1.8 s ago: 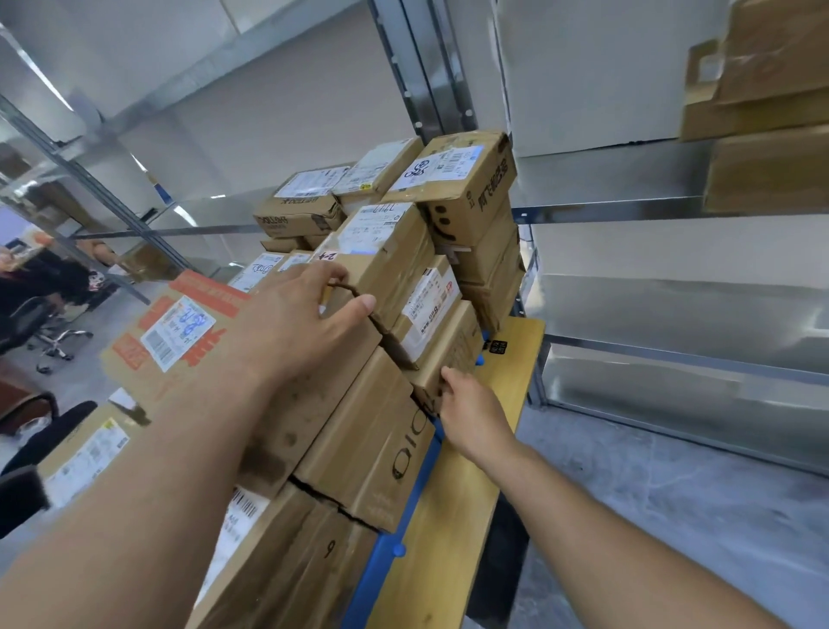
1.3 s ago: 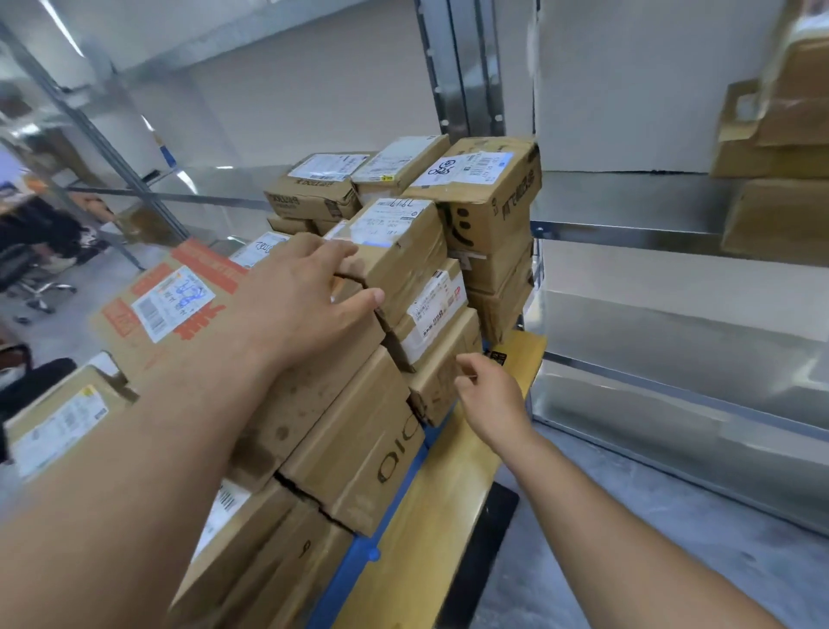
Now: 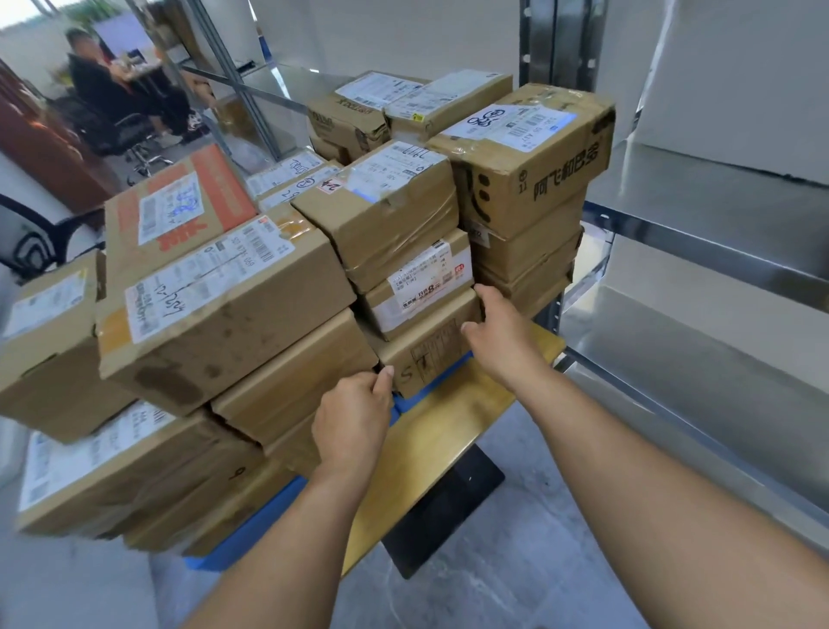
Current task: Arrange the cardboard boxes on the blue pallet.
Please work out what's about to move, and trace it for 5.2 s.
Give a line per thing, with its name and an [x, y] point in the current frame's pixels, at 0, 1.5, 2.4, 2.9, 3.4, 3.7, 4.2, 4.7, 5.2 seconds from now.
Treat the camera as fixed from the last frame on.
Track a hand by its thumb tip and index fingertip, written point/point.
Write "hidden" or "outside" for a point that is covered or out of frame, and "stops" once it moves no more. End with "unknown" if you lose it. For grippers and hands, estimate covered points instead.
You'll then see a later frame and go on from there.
plain brown taped box: [538, 279] [510, 289] stops
left hand: [384, 362]/[390, 404] [490, 174]/[478, 144] [336, 336]/[326, 239] [303, 299]/[327, 215] [98, 405]/[165, 278] outside/[95, 386] [102, 501]/[151, 421] outside [136, 551]/[126, 450]
right hand: [467, 316]/[472, 280] [543, 265]/[550, 238] [435, 350]/[470, 328] [425, 328]/[468, 313] [384, 379]/[429, 357] [296, 455]/[352, 426] [275, 449]/[323, 416] [250, 510]/[303, 467] [235, 487]/[280, 458]

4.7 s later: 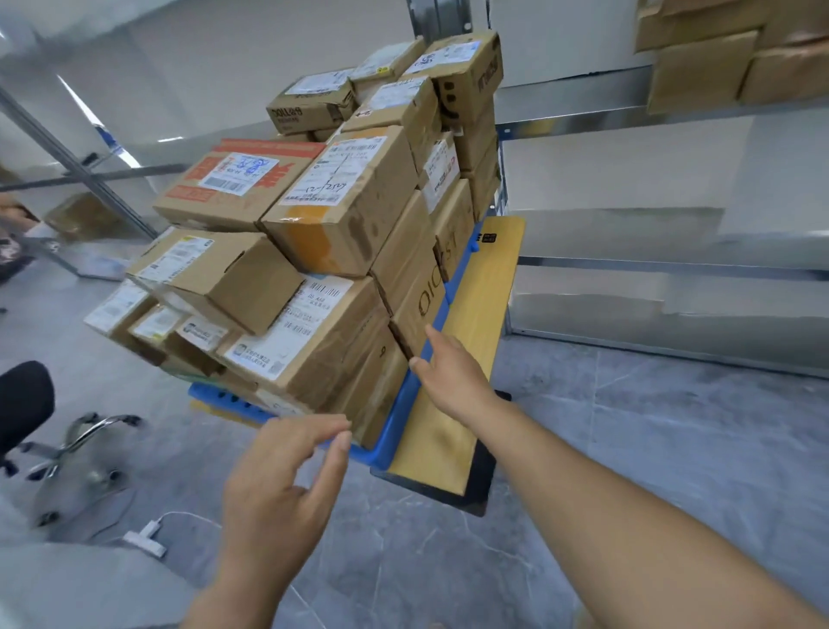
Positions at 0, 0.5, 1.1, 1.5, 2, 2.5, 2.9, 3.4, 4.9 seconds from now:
left hand: [346, 432]/[353, 428] [345, 426]/[267, 398] [352, 419]/[271, 381] [322, 417]/[255, 381] [201, 347]/[168, 318] [211, 341]/[190, 306] [198, 344]/[187, 323] [244, 380]/[228, 348] [202, 384]/[202, 332]
right hand: [415, 352]/[428, 320] [391, 351]/[407, 326] [402, 350]/[402, 320] [402, 347]/[423, 309] [283, 384]/[364, 322] [306, 390]/[359, 319] [314, 392]/[358, 319] [314, 410]/[361, 310] [221, 397]/[254, 348]

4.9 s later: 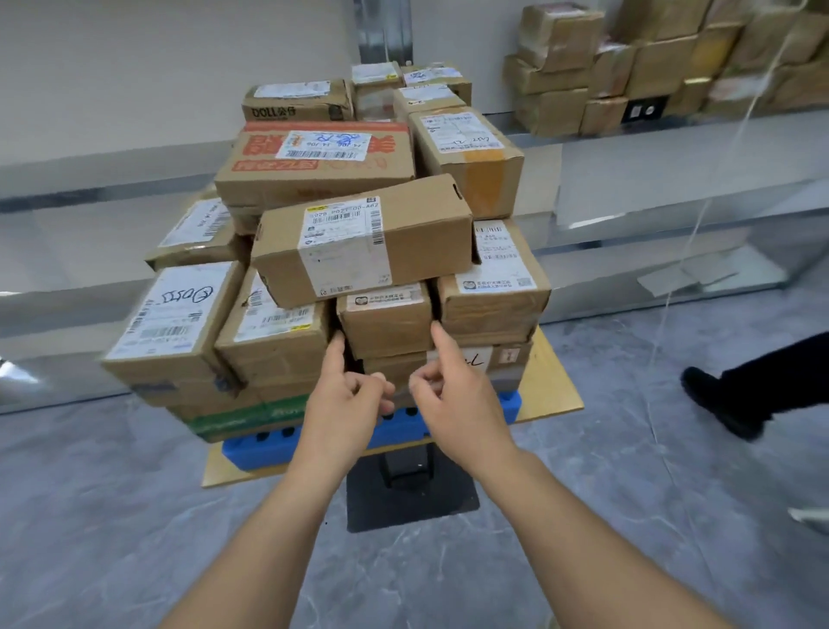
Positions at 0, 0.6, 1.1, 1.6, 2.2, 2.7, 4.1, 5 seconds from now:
brown box with green stripe: [244, 415] [244, 415] [244, 415] [244, 415] [244, 415] [245, 412] [223, 400] [223, 400]
brown box with blue logo and label marked 0553: [177, 328] [177, 328] [177, 328] [177, 328] [177, 328] [181, 327] [201, 327] [201, 327]
left hand: [379, 369]/[331, 323] [382, 388]/[339, 338] [398, 377]/[345, 333] [390, 383]/[347, 341] [191, 440]/[189, 419] [132, 354]/[174, 349] [68, 423]/[46, 385] [45, 306]/[36, 273]
right hand: [414, 371]/[431, 310] [494, 363]/[499, 359] [518, 336]/[512, 287] [514, 337]/[512, 286] [371, 413]/[385, 397] [329, 389]/[354, 358] [101, 447]/[117, 447] [80, 313]/[93, 314]

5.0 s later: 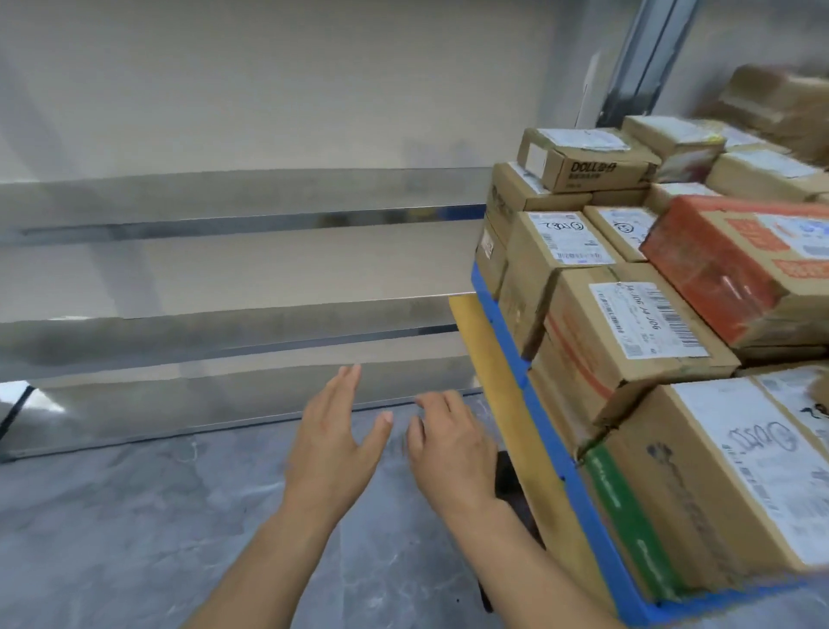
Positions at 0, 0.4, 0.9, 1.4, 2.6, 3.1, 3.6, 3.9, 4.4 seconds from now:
left hand: [390, 409]/[356, 358] [454, 352]/[445, 313] [530, 340]/[532, 337] [549, 318]/[553, 323] [545, 340]/[552, 351] [552, 331]/[563, 334] [548, 332]/[567, 332] [486, 319]/[505, 318] [500, 256]/[521, 239]
right hand: [421, 415]/[421, 412] [460, 364]/[463, 365] [518, 365]/[512, 373] [579, 374]/[573, 375] [577, 420]/[586, 419] [595, 397]/[602, 402] [597, 404]/[607, 411] [513, 361]/[516, 366] [525, 298]/[532, 301]

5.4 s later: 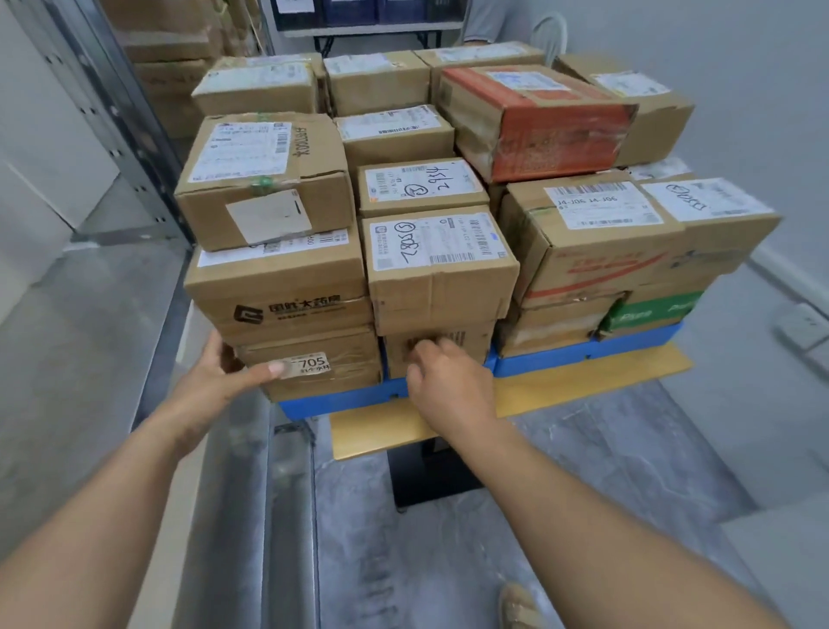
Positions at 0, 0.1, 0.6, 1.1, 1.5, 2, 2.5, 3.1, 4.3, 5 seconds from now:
brown box with 705 sticker: [315, 363] [314, 363] [322, 362] [333, 358] stops
left hand: [288, 369]/[264, 315] [288, 371]/[274, 323] [291, 366]/[284, 324] [319, 365]/[297, 323] [306, 372]/[281, 316] [249, 293]/[215, 242] [223, 255]/[189, 222] [230, 227]/[191, 173] [628, 228]/[579, 171] [669, 244]/[661, 185]
right hand: [417, 357]/[420, 357] [449, 349]/[459, 352] [494, 342]/[495, 343] [502, 369]/[500, 368] [490, 366]/[489, 363] [440, 307]/[448, 260] [411, 241]/[423, 205] [372, 220]/[372, 171] [670, 207]/[670, 136] [734, 232]/[726, 160]

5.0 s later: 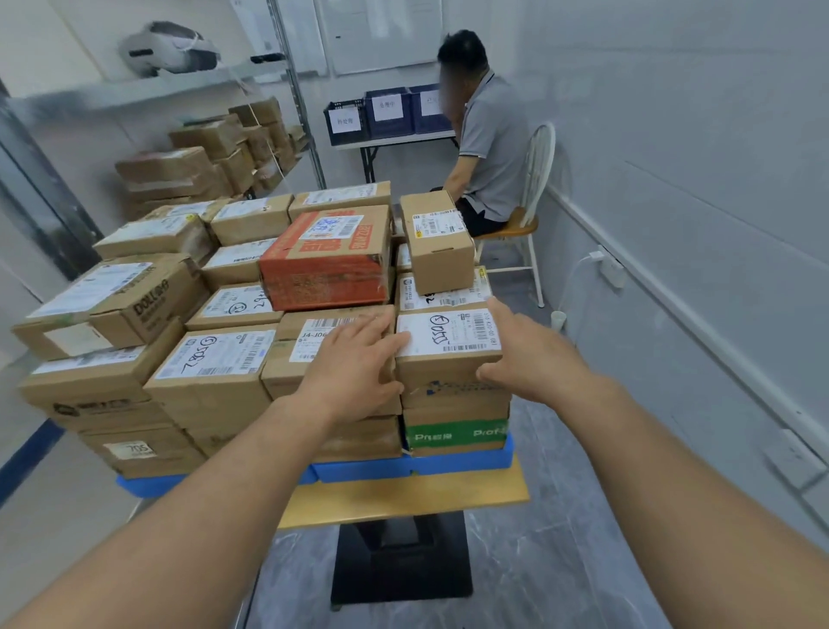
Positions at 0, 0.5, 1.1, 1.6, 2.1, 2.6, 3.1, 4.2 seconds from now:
left hand: [407, 377]/[411, 320] [408, 377]/[407, 324] [381, 374]/[368, 336] [365, 462]/[370, 444] [353, 471]/[359, 450] [229, 506]/[229, 461] [104, 486]/[87, 437] [27, 362]/[41, 330]
right hand: [480, 368]/[482, 297] [484, 415]/[502, 379] [500, 430]/[518, 417] [400, 457]/[405, 439] [424, 455]/[433, 442] [334, 480]/[347, 455] [209, 503]/[227, 472] [102, 379]/[120, 344]

